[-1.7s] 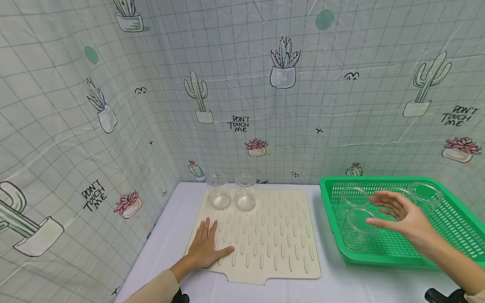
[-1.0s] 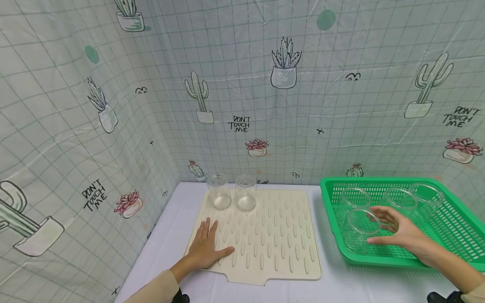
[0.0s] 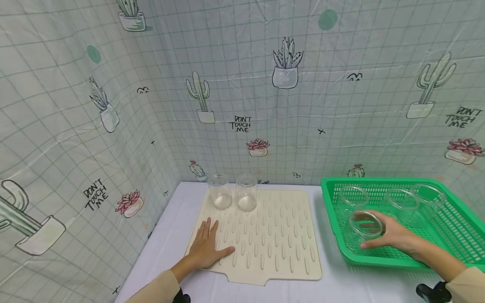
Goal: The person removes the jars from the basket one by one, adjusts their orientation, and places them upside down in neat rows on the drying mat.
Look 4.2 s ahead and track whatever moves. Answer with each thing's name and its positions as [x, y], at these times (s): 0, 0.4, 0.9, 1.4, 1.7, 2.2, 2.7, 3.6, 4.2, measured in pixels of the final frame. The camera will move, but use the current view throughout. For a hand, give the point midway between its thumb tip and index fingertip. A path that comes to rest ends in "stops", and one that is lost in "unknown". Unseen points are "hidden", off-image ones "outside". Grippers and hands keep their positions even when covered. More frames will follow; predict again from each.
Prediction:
clear plastic jar: [362, 232] [370, 231] [379, 227] [386, 221] [389, 217] [383, 214] [372, 212] [333, 205] [316, 210]
right hand: [357, 225] [365, 223] [373, 219] [379, 212] [382, 208] [375, 204] [360, 204] [326, 205] [311, 210]

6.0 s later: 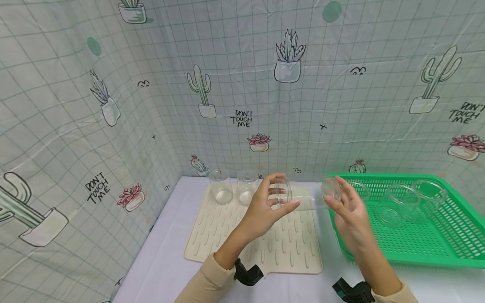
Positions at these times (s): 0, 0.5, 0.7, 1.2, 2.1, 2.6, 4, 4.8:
clear plastic jar: [308, 192] [307, 190] [306, 190] [305, 189] [298, 185] [291, 184] [284, 186] [281, 185]
left hand: [292, 188] [290, 188] [290, 188] [287, 188] [263, 188] [243, 200] [228, 222] [228, 224]
right hand: [332, 185] [322, 189] [321, 188] [319, 187] [314, 175] [307, 171] [285, 171] [283, 172]

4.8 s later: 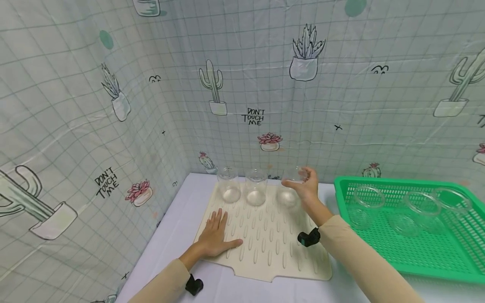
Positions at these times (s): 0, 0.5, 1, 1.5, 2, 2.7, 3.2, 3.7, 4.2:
right hand: [293, 173] [291, 177] [290, 174] [303, 163] [336, 154] [404, 158] [446, 170] [461, 185] [456, 194]

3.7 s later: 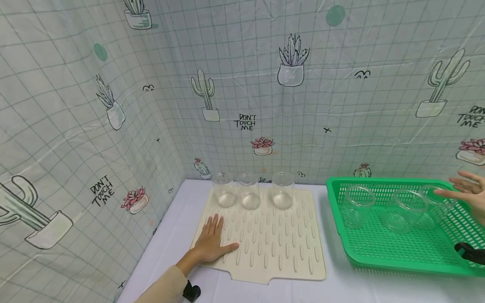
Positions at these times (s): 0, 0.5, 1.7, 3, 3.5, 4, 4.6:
clear plastic jar: [432, 208] [432, 208] [433, 205] [465, 193] [452, 180] [411, 181] [364, 180]
left hand: [232, 228] [231, 228] [232, 228] [226, 212] [231, 202] [243, 195] [264, 186]
right hand: [447, 181] [443, 190] [433, 194] [460, 176] [445, 167] [399, 173] [354, 179]

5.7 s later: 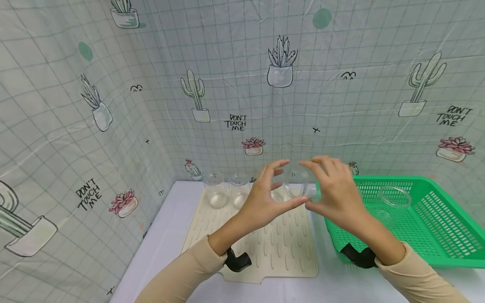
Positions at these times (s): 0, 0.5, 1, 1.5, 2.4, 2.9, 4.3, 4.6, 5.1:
clear plastic jar: [308, 179] [306, 182] [306, 181] [308, 179] [310, 180] [309, 181] [283, 181] [269, 186] [244, 195]
left hand: [298, 179] [299, 183] [296, 183] [291, 181] [291, 179] [289, 181] [240, 188] [227, 195] [216, 214]
right hand: [303, 182] [297, 183] [294, 182] [313, 172] [323, 172] [320, 174] [298, 169] [283, 174] [262, 181]

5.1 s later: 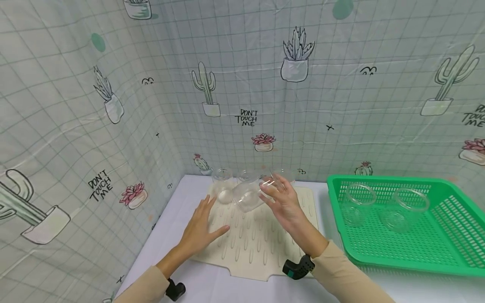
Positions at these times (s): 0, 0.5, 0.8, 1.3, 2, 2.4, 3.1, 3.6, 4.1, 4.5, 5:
clear plastic jar: [253, 193] [244, 197] [237, 199] [227, 206] [221, 209] [220, 211] stops
left hand: [224, 211] [222, 219] [220, 224] stops
right hand: [272, 179] [258, 185] [247, 188] [231, 195] [220, 201] [218, 202] [227, 190] [259, 183] [320, 169] [366, 165] [395, 170]

